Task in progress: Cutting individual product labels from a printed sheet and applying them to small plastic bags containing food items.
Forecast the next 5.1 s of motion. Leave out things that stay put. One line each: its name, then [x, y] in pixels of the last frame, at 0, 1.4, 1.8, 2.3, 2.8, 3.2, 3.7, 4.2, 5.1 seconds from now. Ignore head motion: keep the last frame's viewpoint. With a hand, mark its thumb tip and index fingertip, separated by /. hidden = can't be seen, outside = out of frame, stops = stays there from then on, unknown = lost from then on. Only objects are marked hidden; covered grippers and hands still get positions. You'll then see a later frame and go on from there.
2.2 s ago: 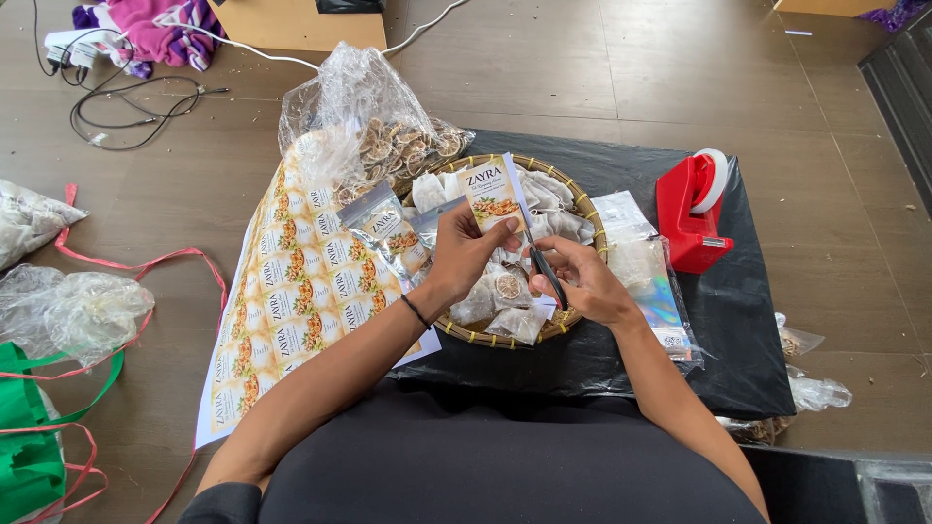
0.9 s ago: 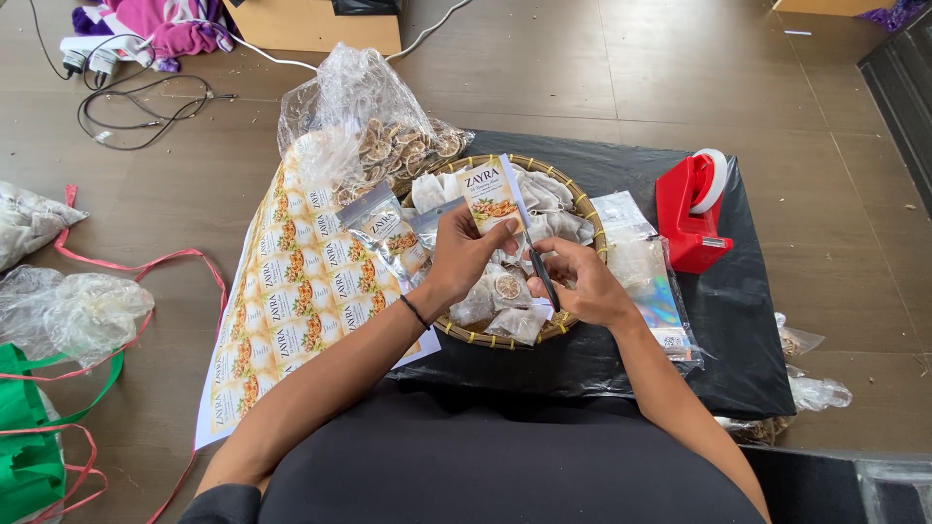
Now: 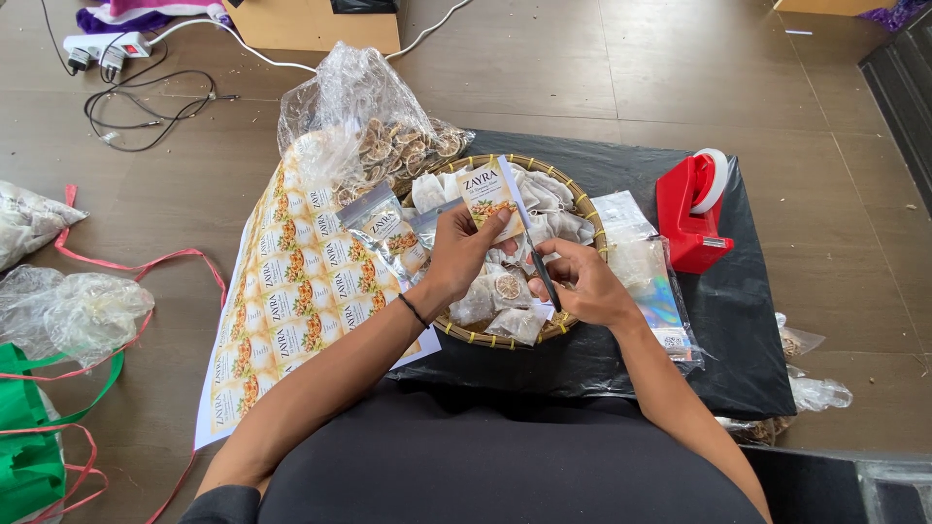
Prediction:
ZAYRA product label: [489, 201] [494, 209] [496, 213] [496, 213] [498, 216] [502, 218] [504, 223] [509, 227] [512, 232]
left hand: [510, 210]/[514, 212] [508, 211]/[515, 211] [496, 216]/[500, 220] [498, 218]/[503, 221] [502, 221]/[505, 223] [504, 222]/[508, 224] [508, 224]/[512, 229] [514, 228]/[517, 231] [524, 230]/[527, 227]

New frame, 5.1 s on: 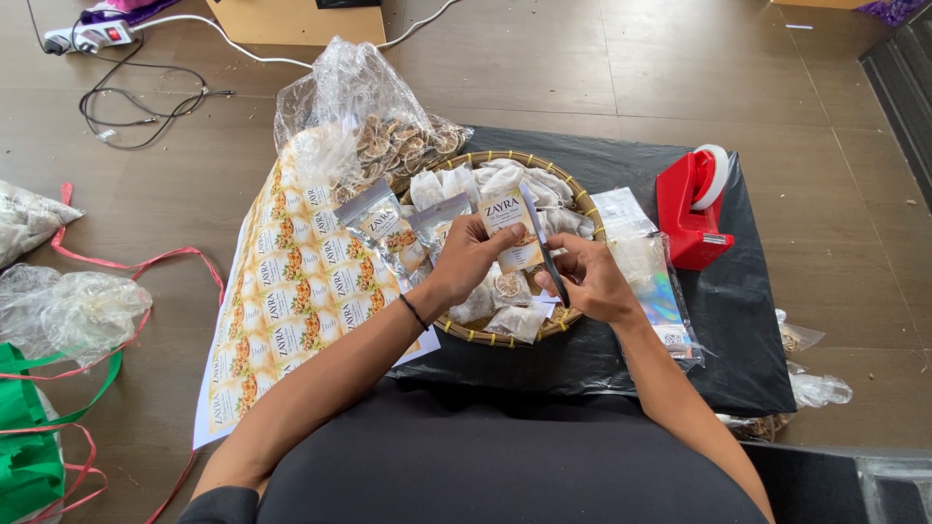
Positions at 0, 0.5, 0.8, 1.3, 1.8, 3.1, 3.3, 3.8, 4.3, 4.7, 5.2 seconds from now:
left hand: [523, 228]/[526, 225] [522, 230]/[527, 229] [522, 230]/[527, 228] [523, 233]/[529, 235] [524, 235]/[530, 236] [529, 236]/[534, 236] [528, 234]/[529, 238] [507, 213]/[517, 223] [507, 217]/[517, 228] [509, 217]/[520, 230] [515, 214]/[526, 234]

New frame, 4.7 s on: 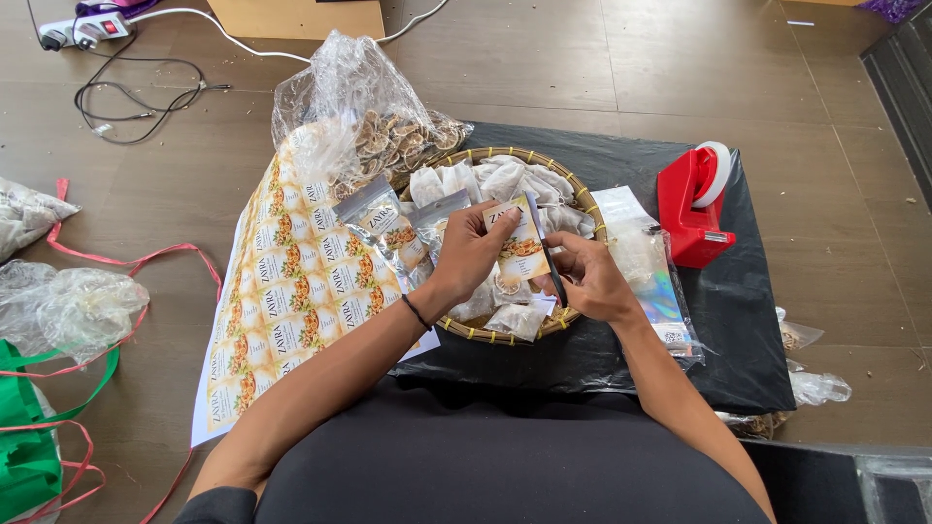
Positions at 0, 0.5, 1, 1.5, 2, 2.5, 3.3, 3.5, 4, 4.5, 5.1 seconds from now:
ZAYRA product label: [517, 240] [518, 240] [519, 240] [518, 240] [517, 224] [511, 222] [506, 271] [511, 276] [506, 282] stops
red and black scissors: [548, 255] [547, 255] [548, 255] [555, 250] [584, 239] [619, 246] [621, 261] stops
left hand: [510, 214]/[521, 228] [516, 212]/[527, 231] [514, 215]/[523, 230] [509, 215]/[518, 229] [519, 219]/[518, 207] [511, 217]/[510, 203] [499, 260]/[504, 226] [507, 268]/[509, 225] [505, 284]/[512, 237] [496, 287]/[503, 251] [498, 281]/[501, 252]
right hand: [532, 280]/[526, 250] [533, 281]/[530, 251] [538, 279]/[533, 253] [543, 257]/[543, 235] [588, 260]/[589, 227] [626, 257]/[632, 234] [604, 244]/[602, 231] [661, 252]/[651, 248] [655, 369]/[650, 330] [672, 346]/[659, 347] [667, 344]/[663, 341]

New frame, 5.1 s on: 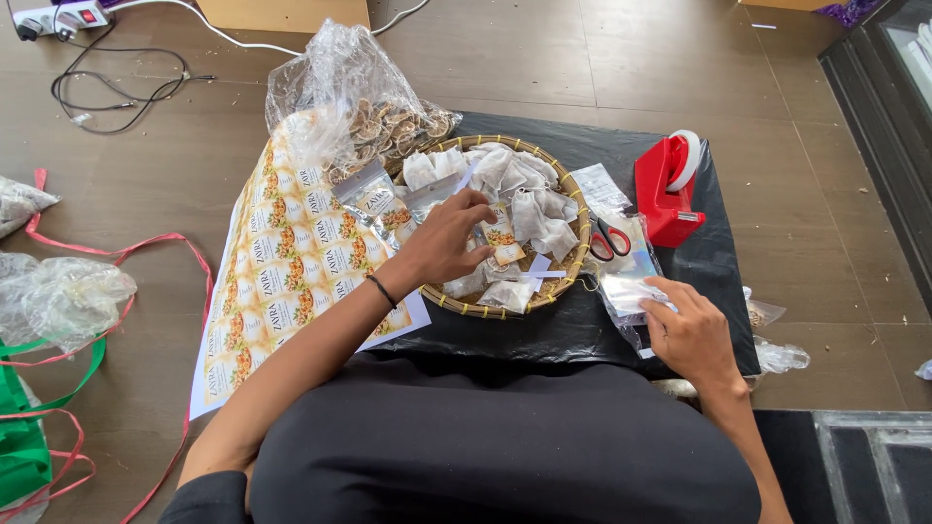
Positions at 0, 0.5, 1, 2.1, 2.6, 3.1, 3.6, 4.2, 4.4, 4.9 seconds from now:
holographic zip pouch: [631, 282] [633, 283] [596, 168] [465, 162] [466, 167] [467, 166] [455, 190] [445, 196] [444, 196] [459, 181]
left hand: [492, 251]/[495, 225] [495, 249]/[495, 226] [503, 198]/[505, 182] [501, 195]/[498, 201] [500, 202]/[497, 213] [502, 213]/[495, 225] [500, 216]/[489, 226] stops
right hand: [647, 311]/[644, 308] [678, 313]/[668, 318] [613, 134]/[623, 140] [496, 209]/[495, 192] [502, 214]/[494, 204] [503, 217]/[505, 215] [503, 226]/[518, 237] [493, 224]/[510, 237] [497, 221]/[510, 235] [519, 213]/[523, 208]

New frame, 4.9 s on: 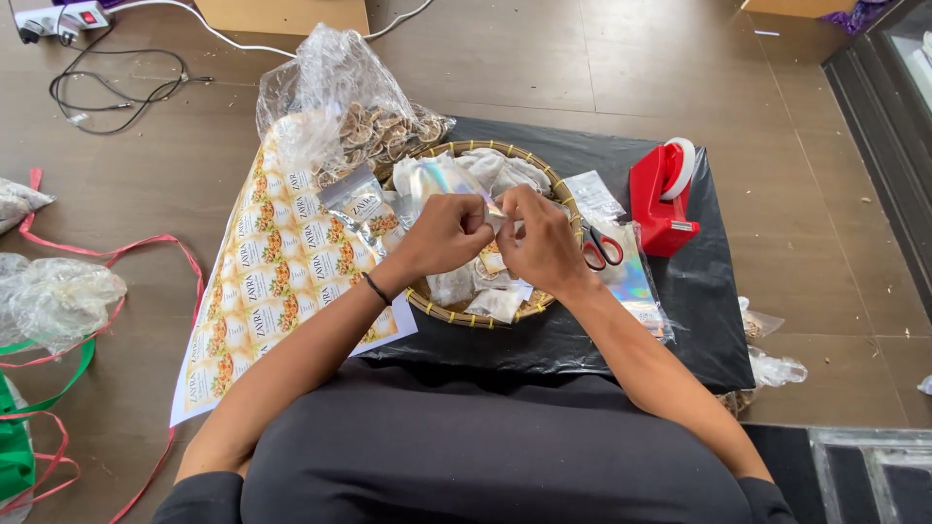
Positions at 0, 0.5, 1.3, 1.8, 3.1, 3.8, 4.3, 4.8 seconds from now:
holographic zip pouch: [446, 189] [446, 192] [455, 196] [469, 201] [481, 213] stops
left hand: [485, 230]/[471, 236] [493, 225]/[482, 229] [483, 237]/[500, 172] [471, 238]/[496, 166] [464, 238]/[470, 181] [466, 234]/[466, 194] [490, 254]/[508, 180] [493, 243]/[503, 183]
right hand: [506, 223]/[510, 219] [503, 220]/[492, 220] [508, 214]/[487, 213] [502, 228]/[501, 231] [496, 234]/[511, 230] [507, 233]/[524, 231] [504, 226]/[519, 229] [501, 225]/[501, 222]

